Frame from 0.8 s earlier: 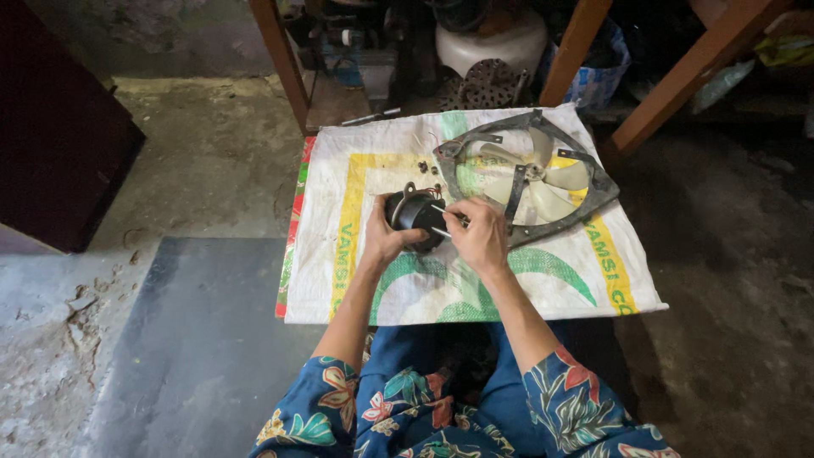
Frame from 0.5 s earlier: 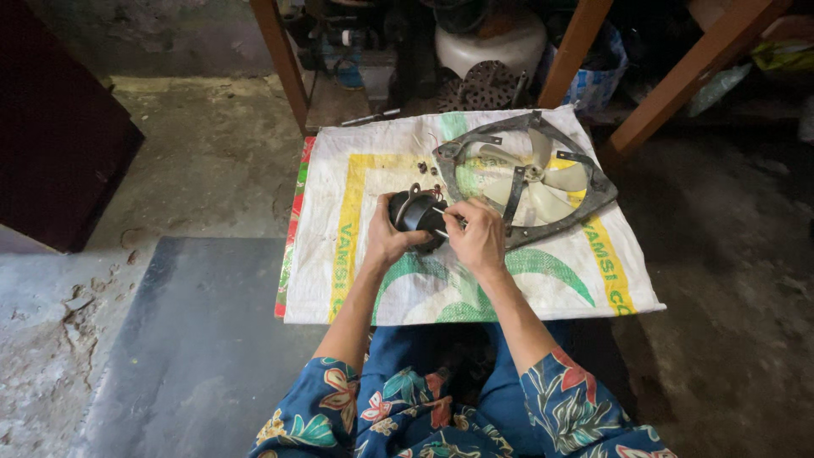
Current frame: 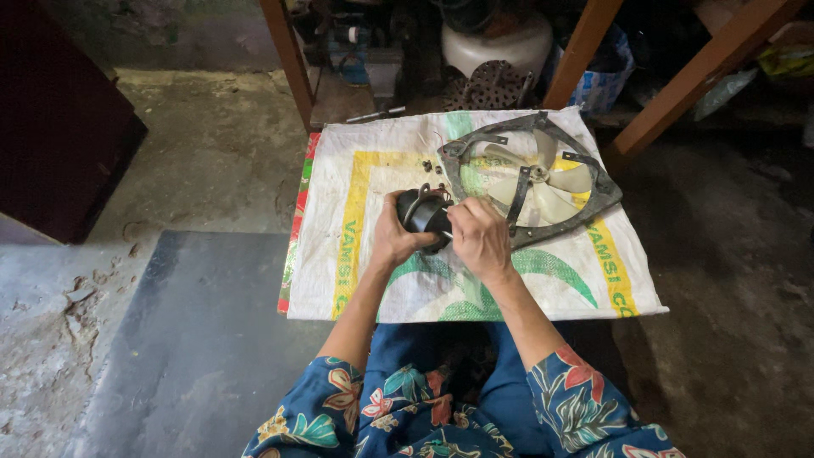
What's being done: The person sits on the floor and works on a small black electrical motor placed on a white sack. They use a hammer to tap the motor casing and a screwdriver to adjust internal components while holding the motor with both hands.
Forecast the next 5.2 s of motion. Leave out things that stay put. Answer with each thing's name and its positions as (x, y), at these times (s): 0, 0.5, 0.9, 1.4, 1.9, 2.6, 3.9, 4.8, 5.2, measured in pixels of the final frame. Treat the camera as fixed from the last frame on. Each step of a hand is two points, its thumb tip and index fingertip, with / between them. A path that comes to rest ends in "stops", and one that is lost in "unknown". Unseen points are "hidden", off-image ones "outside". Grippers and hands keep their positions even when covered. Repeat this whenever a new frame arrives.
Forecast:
left hand: (434, 238)/(406, 194) (438, 240)/(405, 194) (440, 244)/(406, 194) stops
right hand: (451, 216)/(452, 212) (454, 220)/(450, 212) (452, 216)/(456, 209) (453, 219)/(456, 207) (463, 219)/(466, 224) (461, 217)/(466, 221) (468, 213)/(472, 222) (468, 228)/(472, 227) (466, 215)/(467, 224)

